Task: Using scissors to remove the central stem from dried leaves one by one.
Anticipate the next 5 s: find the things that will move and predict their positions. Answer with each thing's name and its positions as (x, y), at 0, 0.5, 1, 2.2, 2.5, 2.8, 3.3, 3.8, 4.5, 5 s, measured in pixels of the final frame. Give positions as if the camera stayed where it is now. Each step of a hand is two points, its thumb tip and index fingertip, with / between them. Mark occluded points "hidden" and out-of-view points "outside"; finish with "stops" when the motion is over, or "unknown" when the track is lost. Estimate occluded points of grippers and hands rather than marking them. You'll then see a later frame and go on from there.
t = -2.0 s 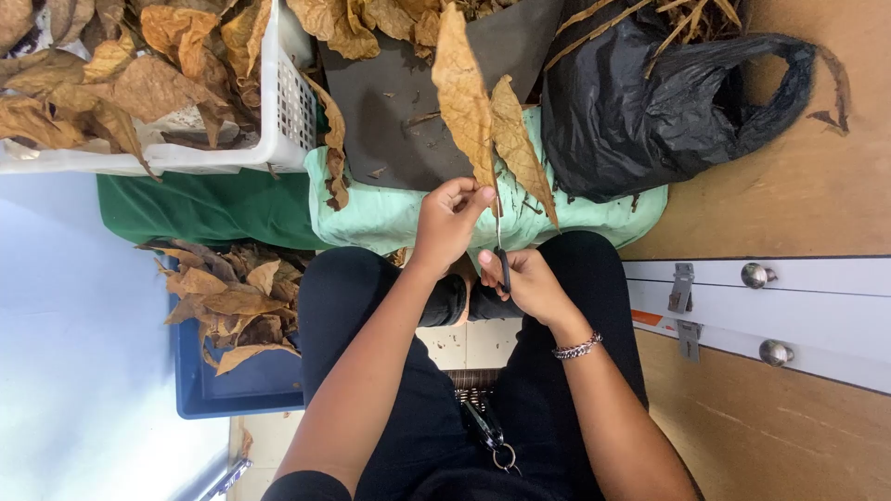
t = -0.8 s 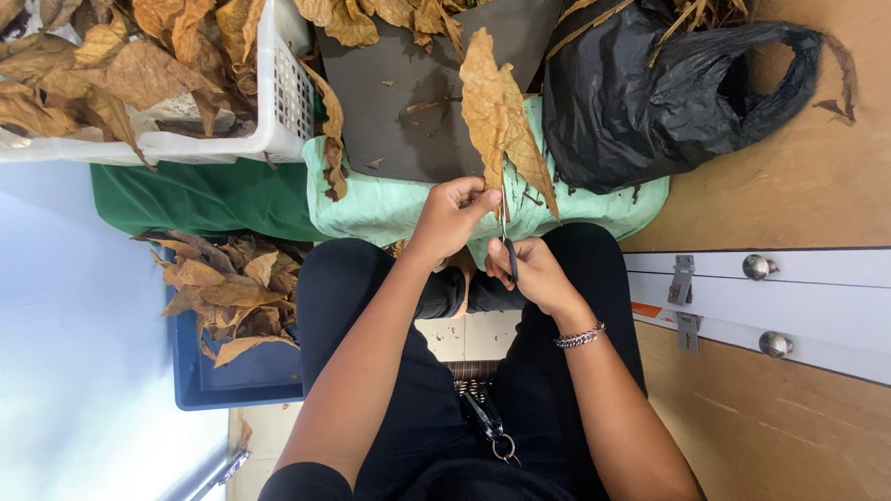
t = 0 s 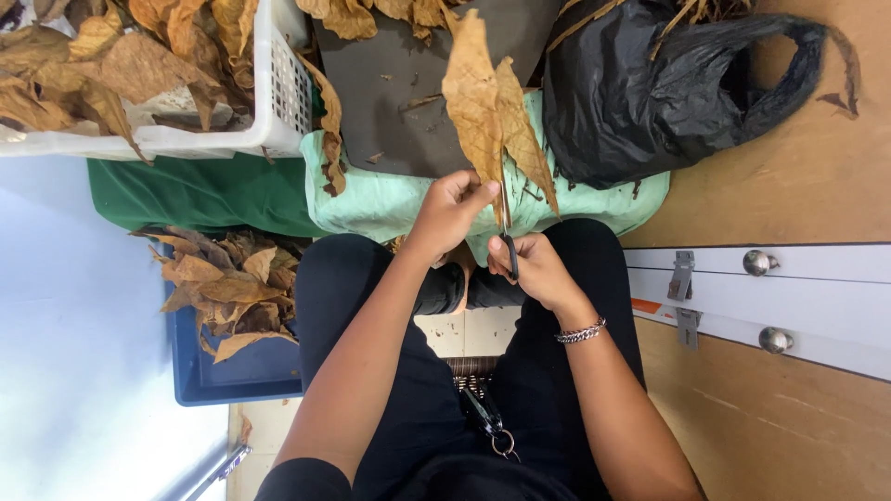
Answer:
long dried leaf half: (473, 100) (481, 114) (476, 116) (477, 125) (477, 129) (470, 135) (477, 143) (478, 148) (484, 155) (486, 162)
left hand: (496, 186)/(486, 202) (499, 192)/(484, 213) (495, 184)/(481, 202) (499, 191)/(468, 217) (499, 191)/(476, 215) (501, 178)/(480, 203) (503, 184)/(479, 212) stops

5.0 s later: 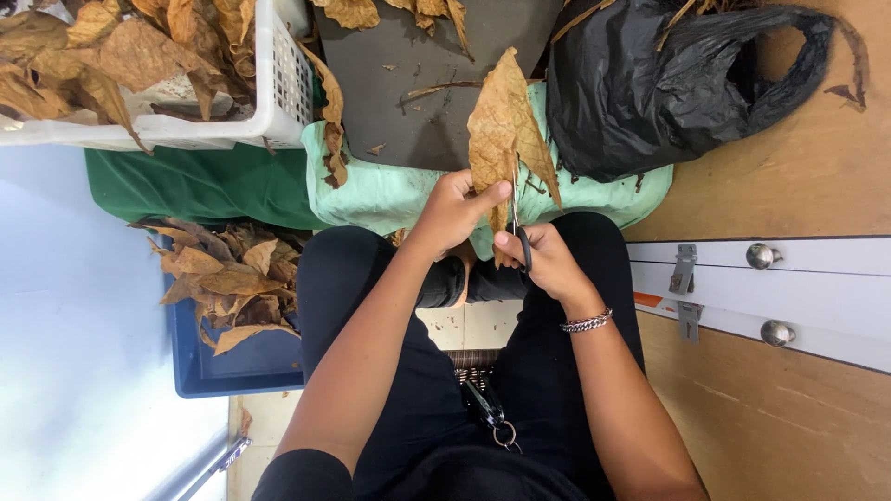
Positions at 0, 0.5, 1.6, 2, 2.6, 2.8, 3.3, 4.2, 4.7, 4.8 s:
long dried leaf half: (491, 153) (496, 161) (496, 169) (497, 170) (488, 180) (486, 182) (483, 188) (484, 197) stops
left hand: (513, 180)/(478, 207) (516, 188)/(494, 209) (512, 192)/(507, 202) (515, 197)/(505, 200) (505, 182)/(485, 203) (499, 189)/(493, 199) (494, 188)/(488, 188) (507, 182)/(476, 204) (509, 191)/(469, 206) (509, 189)/(467, 203)

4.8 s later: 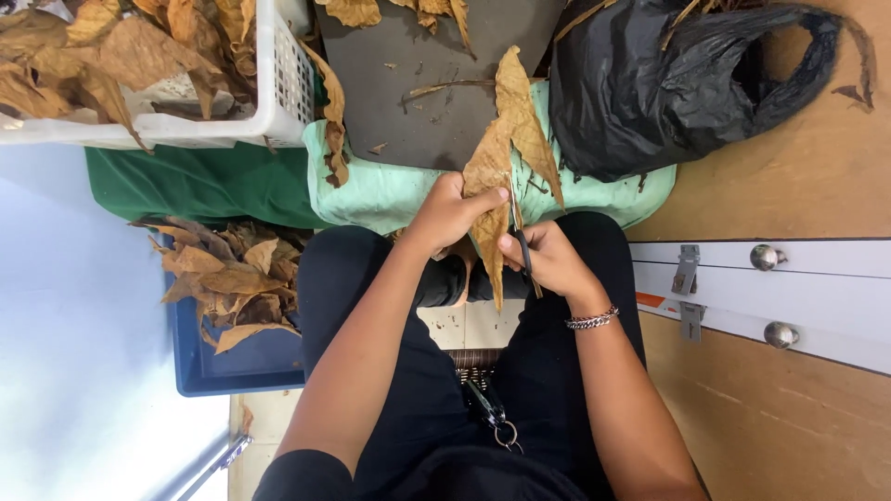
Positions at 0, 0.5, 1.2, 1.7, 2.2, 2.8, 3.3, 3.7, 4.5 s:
black-handled scissors: (518, 230) (519, 223) (525, 223) (515, 232) (514, 232) (516, 230) (516, 226) (517, 222) (578, 162)
long dried leaf half: (486, 196) (488, 207) (496, 209) (490, 215) (492, 219) (490, 227) (489, 228) stops
thin leaf stem: (529, 256) (530, 256) (529, 252) (522, 257) (522, 256) (525, 256) (526, 251) (535, 233) (603, 148)
left hand: (511, 189)/(470, 203) (513, 193)/(473, 210) (513, 207)/(499, 219) (497, 170)/(482, 195) (497, 171)/(482, 197) (505, 180)/(480, 208) (508, 181)/(477, 207) (505, 176)/(482, 202) (501, 176)/(479, 203)
right hand: (492, 237)/(514, 270) (493, 231)/(513, 264) (499, 225)/(514, 258) (495, 242)/(518, 269) (496, 242)/(521, 267) (493, 242)/(516, 268) (493, 233)/(517, 263) (495, 228)/(517, 260) (548, 179)/(567, 211)

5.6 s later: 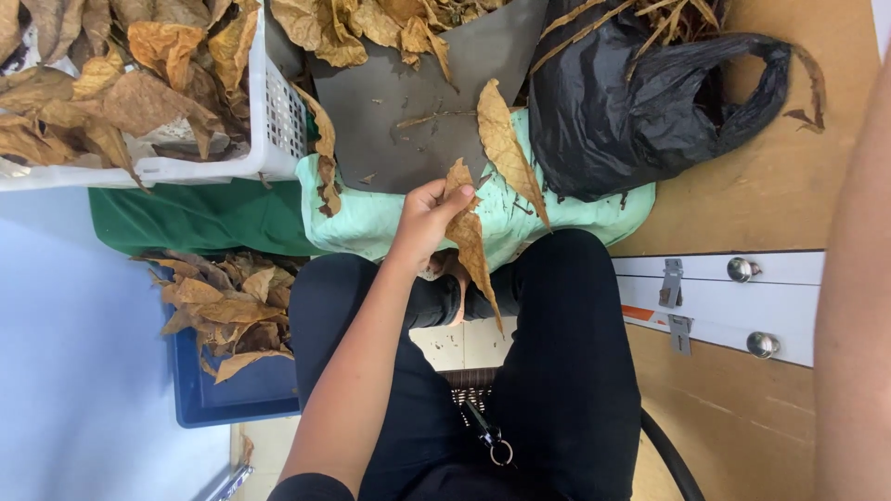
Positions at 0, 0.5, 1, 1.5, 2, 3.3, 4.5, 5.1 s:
black-handled scissors: hidden (524, 130) (504, 167) (464, 223) (512, 215) (460, 261) (491, 210) (481, 206)
long dried leaf half: (468, 237) (464, 226) (457, 220) (455, 244) (374, 258) hidden hidden hidden
tan dried leaf half: (505, 149) (505, 149) (507, 137) (451, 180) (389, 222) hidden hidden hidden
left hand: (477, 186)/(463, 209) (453, 173)/(443, 204) (440, 177)/(440, 190) (423, 167)/(451, 182) (395, 206)/(379, 194) (412, 294)/(389, 243) (403, 36)/(382, 25) outside

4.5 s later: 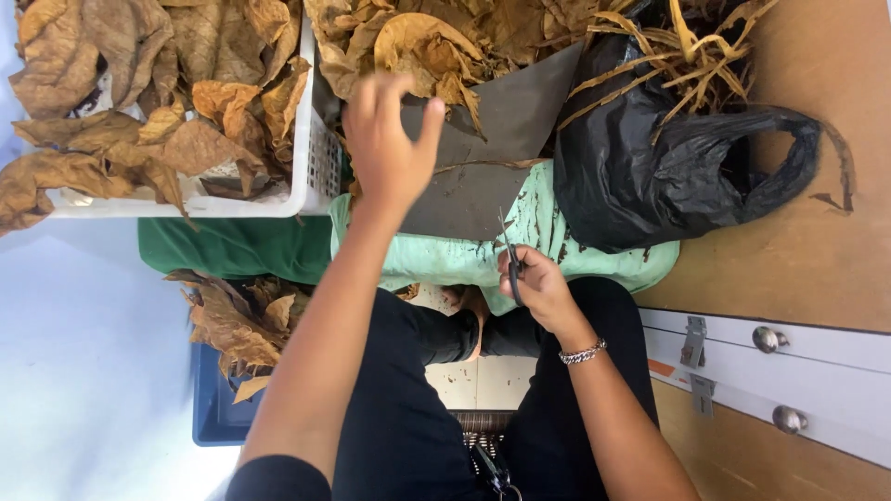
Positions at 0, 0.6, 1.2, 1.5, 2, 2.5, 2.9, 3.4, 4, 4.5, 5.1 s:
black-handled scissors: (510, 256) (500, 251) (566, 256) (572, 253) (564, 240) (528, 279) (597, 235) (594, 220) (582, 234) (536, 290) (566, 264)
curled dried leaf: (418, 33) (430, 23) (487, 240) (480, 242) (461, 236) (428, 224) (470, 246) (476, 242) (469, 279) (459, 255) (478, 235)
left hand: (435, 95)/(416, 85) (405, 43)/(399, 28) (464, 259)/(463, 247) (454, 260)/(450, 247) (436, 256)/(432, 246) (404, 253)/(400, 242) (447, 259)/(447, 251) (471, 291)/(452, 289) (532, 262)/(527, 271) (524, 240)/(521, 255) (550, 223)/(542, 242)
right hand: (496, 283)/(504, 273) (490, 278)/(500, 272) (534, 273)/(544, 233) (547, 273)/(552, 240) (542, 274)/(542, 242) (515, 315)/(513, 269) (554, 230)/(585, 226) (554, 227)/(590, 222) (543, 253)/(580, 240) (514, 314)/(526, 303) (547, 276)/(543, 289)

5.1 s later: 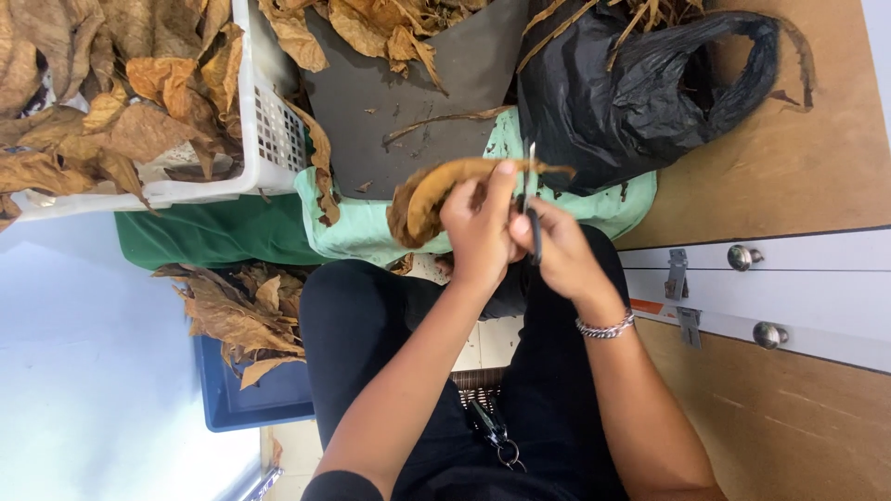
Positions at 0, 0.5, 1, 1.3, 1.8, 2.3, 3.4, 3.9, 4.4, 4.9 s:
black-handled scissors: (529, 206) (647, 55) (660, 64) (584, 163) (526, 209) (528, 204) (521, 220) (547, 211) (549, 206) (557, 205)
curled dried leaf: (436, 185) (500, 44) (473, 48) (452, 127) (441, 153) (460, 146) (484, 177) (491, 182) (504, 176) (512, 173)
left hand: (508, 166)/(505, 188) (620, 7)/(625, 49) (575, 35)/(565, 85) (527, 175)/(501, 195) (485, 219)/(484, 226) (480, 214)/(479, 219) (488, 220)/(487, 221) (497, 239)/(492, 230) (501, 238)/(491, 219) (495, 223)/(487, 220)
right hand: (509, 219)/(511, 235) (633, 63)/(584, 144) (633, 79)/(615, 107) (535, 178)/(538, 185) (483, 233)/(492, 230) (487, 225)/(497, 224) (476, 256)/(498, 253) (499, 217)/(506, 215) (506, 215)/(520, 233) (509, 205)/(525, 223)

